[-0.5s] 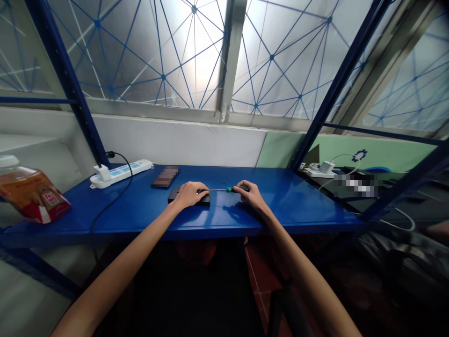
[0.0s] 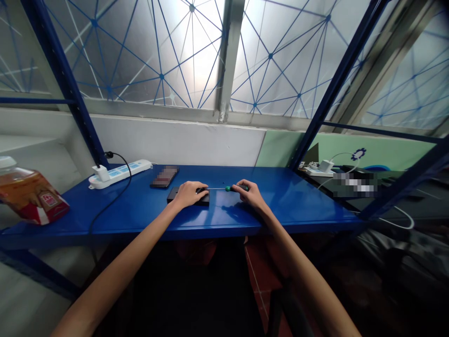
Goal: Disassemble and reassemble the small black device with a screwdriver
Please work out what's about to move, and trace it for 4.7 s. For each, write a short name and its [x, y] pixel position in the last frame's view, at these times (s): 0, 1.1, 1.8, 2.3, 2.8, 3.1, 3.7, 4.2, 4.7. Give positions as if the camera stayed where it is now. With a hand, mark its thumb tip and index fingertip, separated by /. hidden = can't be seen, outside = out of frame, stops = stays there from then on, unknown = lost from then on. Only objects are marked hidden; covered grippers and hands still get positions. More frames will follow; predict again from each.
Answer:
green and black screwdriver: [229, 188] [229, 189] [230, 188] [235, 195] [233, 199] stops
right hand: [233, 185]/[238, 189] [233, 186]/[238, 190] [234, 184]/[239, 189] [242, 192]/[246, 198] [237, 195]/[241, 200] [236, 195]/[241, 200] [236, 196]/[241, 201] [237, 198]/[239, 196] [241, 193]/[241, 202]

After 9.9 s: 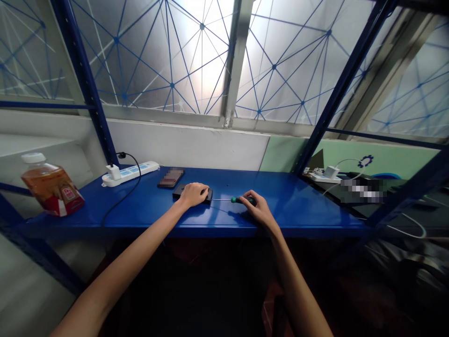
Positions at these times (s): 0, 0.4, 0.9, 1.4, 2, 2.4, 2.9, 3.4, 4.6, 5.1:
green and black screwdriver: [234, 199] [234, 200] [234, 201] [234, 201] [234, 201] [234, 201] [234, 202] [234, 202] [247, 188] [245, 190]
left hand: [206, 190]/[209, 191] [206, 190]/[209, 191] [206, 190]/[209, 191] [206, 190]/[209, 191] [206, 190]/[209, 191] [206, 190]/[209, 191] [206, 190]/[209, 192] [206, 190]/[209, 192] [205, 186]/[205, 187] [195, 198]/[194, 190]
right hand: [241, 198]/[244, 202] [239, 200]/[244, 200] [239, 200]/[244, 200] [240, 199]/[243, 200] [239, 199]/[243, 202] [239, 199]/[243, 202] [241, 198]/[242, 205] [241, 197]/[244, 206] [255, 189]/[254, 191] [250, 189]/[249, 191]

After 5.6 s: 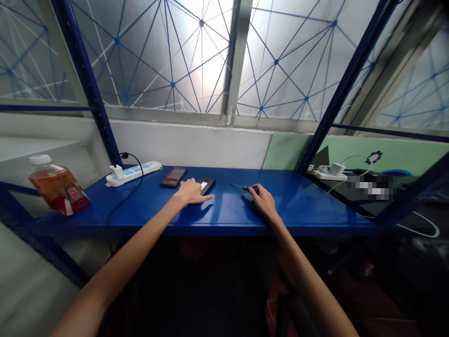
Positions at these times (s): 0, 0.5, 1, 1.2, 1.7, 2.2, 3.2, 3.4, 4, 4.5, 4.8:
left hand: [216, 197]/[198, 193] [217, 195]/[202, 187] [226, 186]/[220, 175] [224, 186]/[220, 180] [222, 185]/[221, 184] [220, 184]/[220, 184] [220, 185]/[223, 184] [220, 185]/[222, 184] [221, 192]/[223, 192] [223, 188]/[222, 190] [222, 187]/[222, 189]

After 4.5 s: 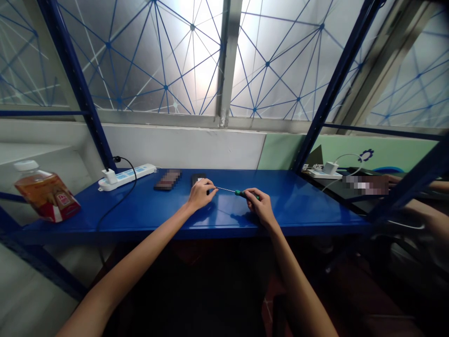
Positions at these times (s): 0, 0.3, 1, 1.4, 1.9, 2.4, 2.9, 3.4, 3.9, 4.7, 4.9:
small black rectangular device: [199, 183] [199, 183] [199, 183] [199, 183] [199, 183] [199, 183] [199, 183] [199, 183] [198, 186] [194, 190] [194, 192]
left hand: [217, 189]/[216, 191] [216, 189]/[216, 190] [215, 188]/[216, 190] [215, 188]/[217, 189] [215, 188]/[217, 190] [215, 189]/[217, 190] [215, 189]/[217, 191] [215, 189]/[217, 191] [207, 189]/[209, 183] [207, 200]/[202, 186] [205, 200]/[205, 184]

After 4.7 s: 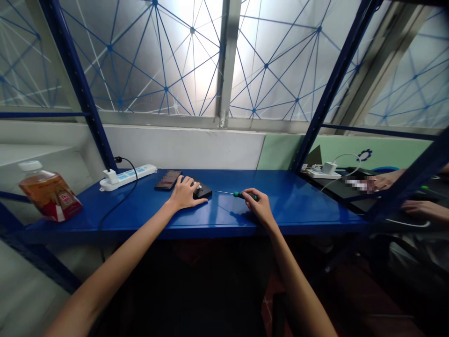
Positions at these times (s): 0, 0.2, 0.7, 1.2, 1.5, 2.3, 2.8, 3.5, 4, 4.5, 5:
left hand: [207, 200]/[202, 186] [205, 200]/[205, 184] [209, 203]/[203, 187] [211, 205]/[203, 190] [211, 205]/[202, 189] [210, 205]/[202, 188] [209, 204]/[202, 188] [208, 203]/[207, 188] stops
right hand: [244, 193]/[243, 195] [243, 193]/[242, 196] [241, 194]/[239, 197] [239, 195]/[238, 199] [238, 200]/[240, 197] [238, 196]/[243, 205] [238, 199]/[242, 200] [238, 196]/[240, 204] [237, 202]/[239, 198] stops

